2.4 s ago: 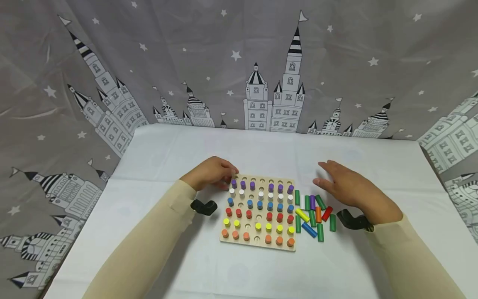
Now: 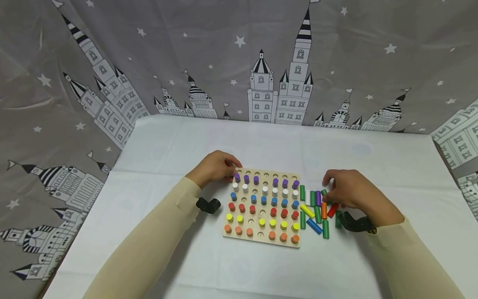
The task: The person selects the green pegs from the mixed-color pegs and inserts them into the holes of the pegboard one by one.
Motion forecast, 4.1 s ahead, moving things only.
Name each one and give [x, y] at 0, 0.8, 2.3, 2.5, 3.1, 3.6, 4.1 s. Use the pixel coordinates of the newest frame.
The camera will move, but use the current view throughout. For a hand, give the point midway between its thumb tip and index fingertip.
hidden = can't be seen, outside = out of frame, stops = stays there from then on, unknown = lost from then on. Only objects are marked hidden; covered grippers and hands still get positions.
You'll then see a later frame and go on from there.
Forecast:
green peg: [325, 194] [327, 185] [312, 170] [307, 165] [275, 157] [260, 156] [255, 162]
right hand: [313, 195] [316, 188] [300, 169] [294, 164] [265, 155] [250, 154] [244, 159]

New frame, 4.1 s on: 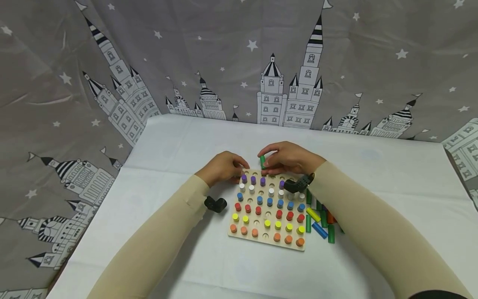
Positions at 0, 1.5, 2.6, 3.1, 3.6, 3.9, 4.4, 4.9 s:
green peg: [263, 162] [245, 147] [241, 155] [243, 158] [243, 162] [243, 163] [242, 163] [240, 166]
right hand: [252, 159] [234, 147] [230, 157] [231, 160] [230, 163] [231, 163] [231, 164] [229, 167]

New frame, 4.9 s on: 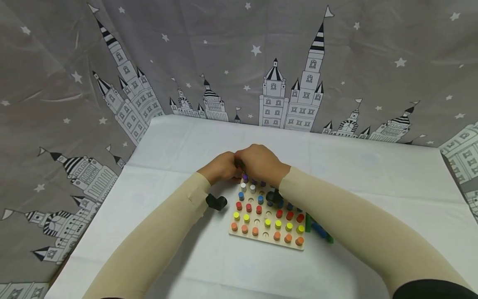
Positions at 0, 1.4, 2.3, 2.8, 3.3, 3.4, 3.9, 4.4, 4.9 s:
purple peg: [324, 204] [324, 204] [324, 204] [324, 204] [324, 204] [325, 206] [331, 207] [328, 198] [326, 188]
orange peg: [330, 216] [330, 216] [330, 216] [330, 216] [330, 216] [330, 216] [334, 217] [342, 228] [343, 224]
red peg: [339, 216] [339, 216] [339, 216] [339, 216] [339, 216] [339, 216] [341, 217] [353, 219] [354, 223]
green peg: [344, 226] [344, 226] [344, 226] [344, 226] [344, 226] [344, 226] [346, 227] [360, 235] [362, 234]
right hand: [231, 167] [235, 169] [269, 153] [302, 157] [312, 185] [313, 188] [316, 193] [314, 183] [311, 185]

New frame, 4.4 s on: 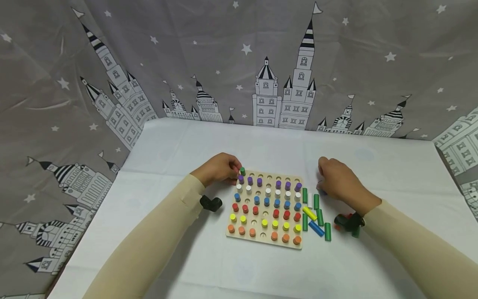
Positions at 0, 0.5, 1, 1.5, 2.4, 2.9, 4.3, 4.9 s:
green peg: [316, 202] [316, 202] [316, 202] [316, 202] [316, 202] [315, 204] [318, 174] [315, 171]
purple peg: [324, 196] [321, 187] [318, 177] [317, 170] [325, 195] stops
right hand: [309, 181] [306, 184] [308, 181] [304, 170] [309, 190] [304, 201] [303, 179] [302, 174]

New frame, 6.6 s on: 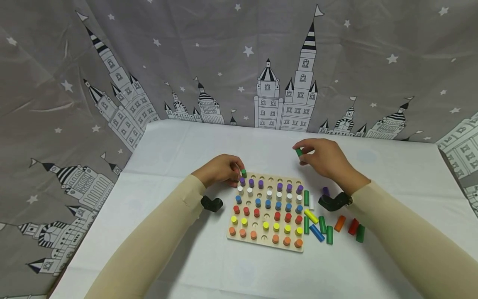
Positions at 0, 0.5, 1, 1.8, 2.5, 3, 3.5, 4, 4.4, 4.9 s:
green peg: [299, 153] [289, 148] [278, 146] [272, 148] [264, 160] [255, 166] [253, 171] [251, 173] stops
right hand: [288, 153] [277, 149] [267, 147] [260, 148] [251, 160] [243, 167] [240, 169] [239, 172] [242, 169] [265, 162]

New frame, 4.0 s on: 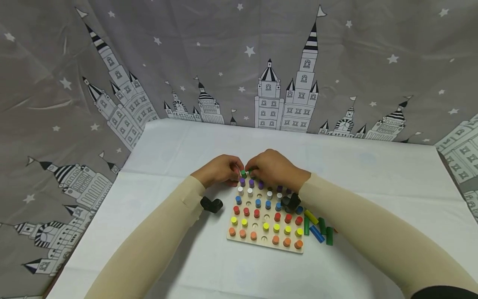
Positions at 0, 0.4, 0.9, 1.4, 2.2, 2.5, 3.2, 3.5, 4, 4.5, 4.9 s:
right hand: [240, 172] [243, 169] [265, 162] [310, 167] [305, 205] [302, 208] [295, 202] [294, 198] [296, 198] [295, 198] [297, 191]

